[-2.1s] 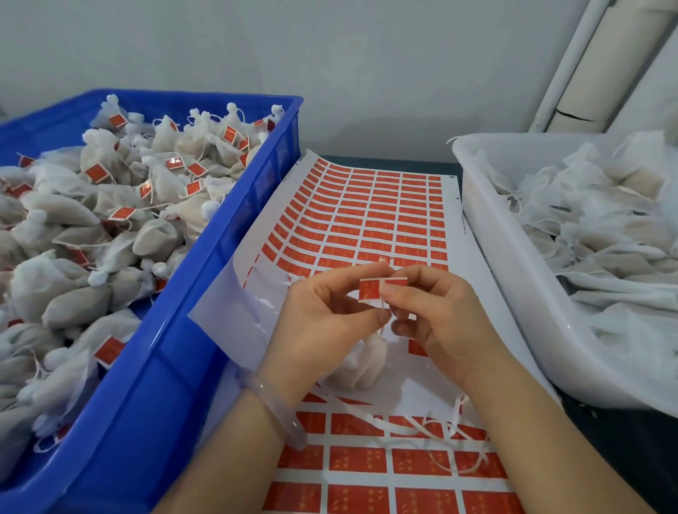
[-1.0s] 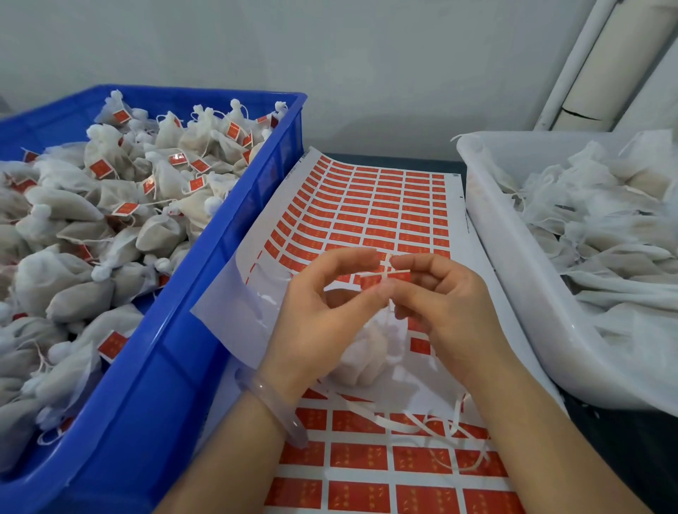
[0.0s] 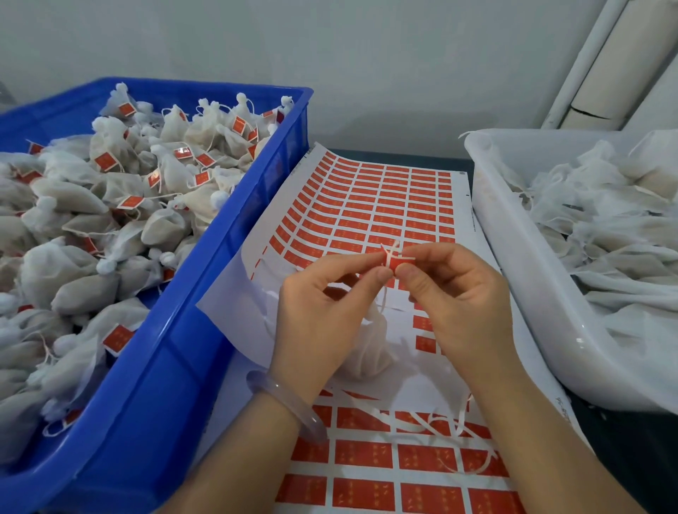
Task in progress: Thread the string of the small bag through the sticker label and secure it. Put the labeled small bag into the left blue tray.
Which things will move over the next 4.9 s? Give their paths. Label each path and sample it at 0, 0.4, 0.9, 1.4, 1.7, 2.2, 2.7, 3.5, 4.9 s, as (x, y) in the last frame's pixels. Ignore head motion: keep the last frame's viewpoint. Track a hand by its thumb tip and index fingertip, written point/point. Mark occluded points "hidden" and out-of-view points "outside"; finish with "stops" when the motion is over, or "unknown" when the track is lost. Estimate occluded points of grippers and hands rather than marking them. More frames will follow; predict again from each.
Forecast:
small white drawstring bag: (366, 347) (365, 345) (370, 345) (367, 343) (368, 345) (367, 345) (369, 347) (371, 312) (216, 161)
red sticker label: (396, 264) (389, 268) (389, 265) (378, 264) (384, 269) (388, 269) (382, 268) (351, 248) hidden
left hand: (388, 270)/(387, 243) (383, 269)/(385, 246) (384, 272)/(385, 254) (369, 261)/(373, 246) (375, 260)/(384, 250) (382, 266)/(386, 256) (385, 270)/(387, 260) (334, 243)/(344, 240) (406, 288)/(408, 275)
right hand: (405, 267)/(405, 249) (396, 270)/(393, 257) (387, 272)/(398, 259) (387, 268)/(415, 246) (388, 267)/(384, 253) (379, 276)/(390, 272) (393, 270)/(385, 263) (366, 291)/(365, 288) (545, 257)/(529, 251)

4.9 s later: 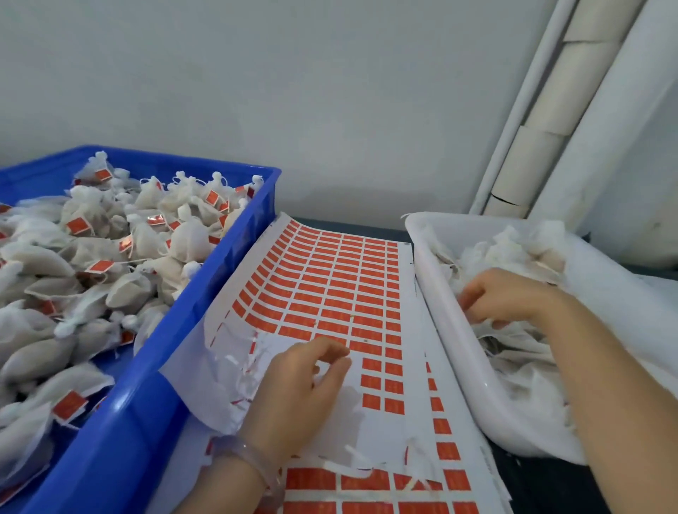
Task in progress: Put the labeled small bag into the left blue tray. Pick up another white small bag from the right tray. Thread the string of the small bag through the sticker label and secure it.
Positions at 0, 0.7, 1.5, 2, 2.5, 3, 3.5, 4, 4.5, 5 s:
small white drawstring bag: hidden (535, 336) (551, 308) (418, 298) (329, 355) (334, 387) (321, 402) (316, 388) (322, 360) (333, 379)
left hand: (351, 351)/(352, 340) (352, 353)/(353, 348) (351, 353)/(352, 348) (329, 325)/(333, 306) (317, 320)/(323, 310) (334, 346)/(343, 369) (341, 346)/(348, 380) (349, 345)/(348, 334) (328, 333)/(324, 321) (330, 354)/(330, 358)
right hand: (467, 322)/(455, 317) (508, 319)/(501, 321) (542, 261)/(537, 271) (381, 237)/(381, 239) (317, 304)/(309, 309) (357, 307)/(351, 316) (372, 303)/(359, 301) (388, 298)/(368, 297) (338, 331)/(330, 327) (322, 337)/(324, 346)

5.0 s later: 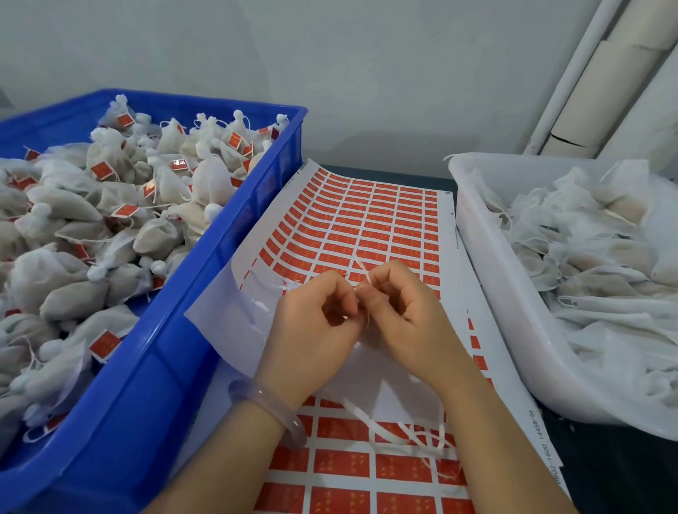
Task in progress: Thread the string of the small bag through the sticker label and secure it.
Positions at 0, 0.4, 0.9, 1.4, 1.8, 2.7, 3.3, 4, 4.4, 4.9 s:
small white drawstring bag: (367, 331) (361, 322) (349, 326) (368, 339) (353, 332) (353, 333) (336, 327) (354, 315) (353, 318) (348, 324)
left hand: (363, 304)/(364, 308) (358, 306)/(355, 292) (349, 267)/(362, 269) (368, 291)/(376, 305) (348, 282)/(363, 292) (347, 281)/(354, 277) (340, 285)/(348, 276) (349, 284)/(355, 283) (349, 285)/(377, 292) (343, 280)/(368, 279)
right hand: (355, 286)/(357, 295) (352, 282)/(357, 286) (333, 296)/(330, 292) (359, 279)/(354, 284) (356, 286)/(339, 289) (356, 292)/(336, 297) (339, 300)/(342, 306) (352, 286)/(356, 294) (352, 280)/(351, 281) (347, 287)/(341, 282)

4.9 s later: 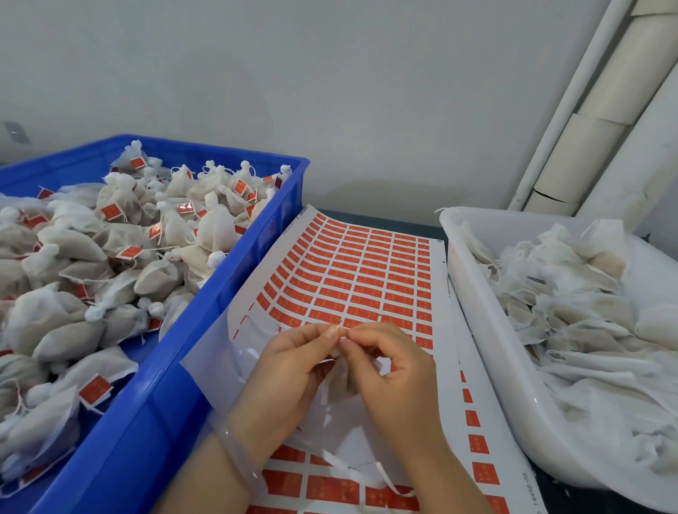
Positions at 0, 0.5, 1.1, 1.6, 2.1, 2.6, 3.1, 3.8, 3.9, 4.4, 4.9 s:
small white drawstring bag: (341, 376) (337, 381) (347, 377) (339, 386) (343, 380) (359, 387) (344, 373) (349, 386) (355, 390) (364, 394) (358, 380)
left hand: (337, 332)/(362, 331) (337, 333)/(354, 337) (352, 340)/(354, 335) (351, 340)/(349, 333) (347, 340)/(350, 348) (370, 372)/(371, 356) (360, 357)/(363, 351) (360, 381)/(356, 370) (351, 376)/(349, 373) (364, 378)/(365, 358) (355, 371)/(358, 364)
right hand: (341, 339)/(336, 333) (339, 346)/(335, 345) (347, 342)/(350, 340) (347, 344)/(345, 341) (364, 331)/(370, 335) (363, 331)/(361, 338) (355, 336)/(348, 347) (347, 347)/(348, 363) (348, 345)/(349, 361) (357, 341)/(355, 362) (358, 337)/(352, 351)

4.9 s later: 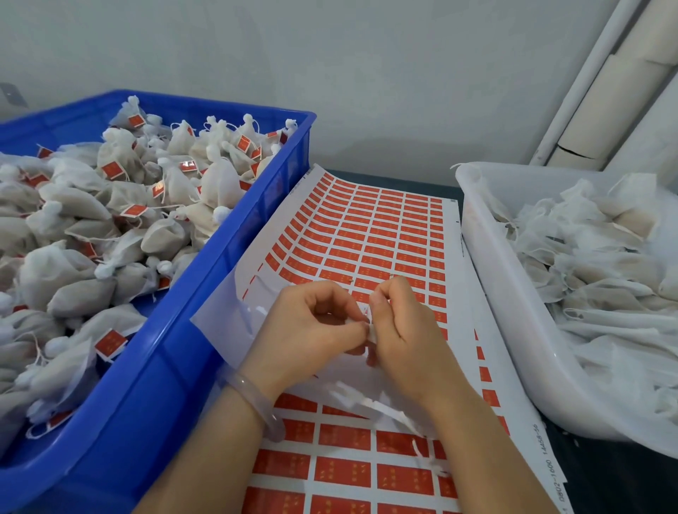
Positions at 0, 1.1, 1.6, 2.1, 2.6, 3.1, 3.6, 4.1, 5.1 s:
small white drawstring bag: (370, 335) (375, 347) (374, 338) (363, 352) (353, 345) (362, 347) (355, 354) stops
left hand: (366, 327)/(369, 319) (377, 321)/(378, 314) (380, 301)/(378, 297) (351, 300)/(359, 320) (361, 304)/(364, 314) (369, 308)/(369, 315) (369, 305)/(372, 312) (357, 303)/(363, 323) (392, 373)/(379, 328)
right hand: (370, 292)/(363, 306) (366, 292)/(359, 305) (379, 283)/(370, 292) (375, 279)/(362, 289) (386, 274)/(378, 290) (397, 270)/(394, 289) (400, 269)/(384, 287) (402, 265)/(398, 284) (408, 265)/(399, 266)

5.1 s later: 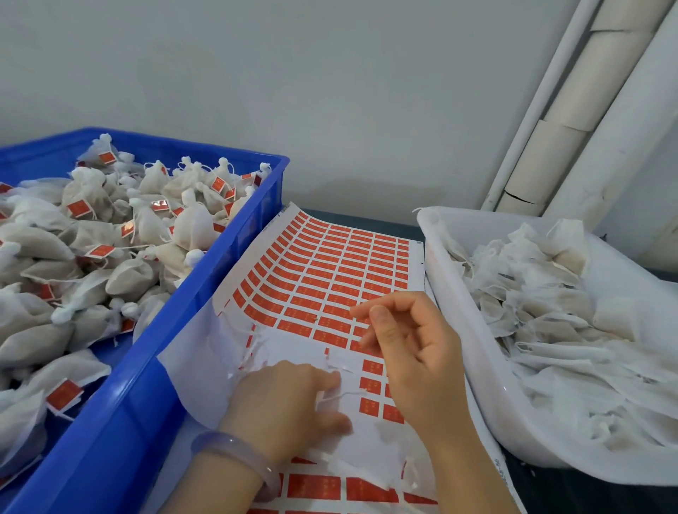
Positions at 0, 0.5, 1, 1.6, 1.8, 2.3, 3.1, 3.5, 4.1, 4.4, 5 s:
small white drawstring bag: (323, 390) (322, 390) (310, 373) (290, 371) stops
sheet of red sticker labels: (323, 312) (329, 317) (328, 322) stops
left hand: (361, 412)/(349, 366) (338, 411)/(347, 370) (316, 386)/(309, 365) (281, 383)/(294, 359) (289, 366)/(291, 361) (286, 371)/(293, 359) (288, 369)/(295, 347) stops
right hand: (373, 309)/(366, 309) (371, 370)/(355, 354) (362, 401)/(341, 361) (329, 414)/(310, 379) (315, 425)/(286, 421) (313, 428)/(297, 424) (314, 434)/(313, 427) (312, 433)/(303, 421) (311, 432)/(295, 426) (313, 434)/(296, 420) (309, 439)/(299, 417)

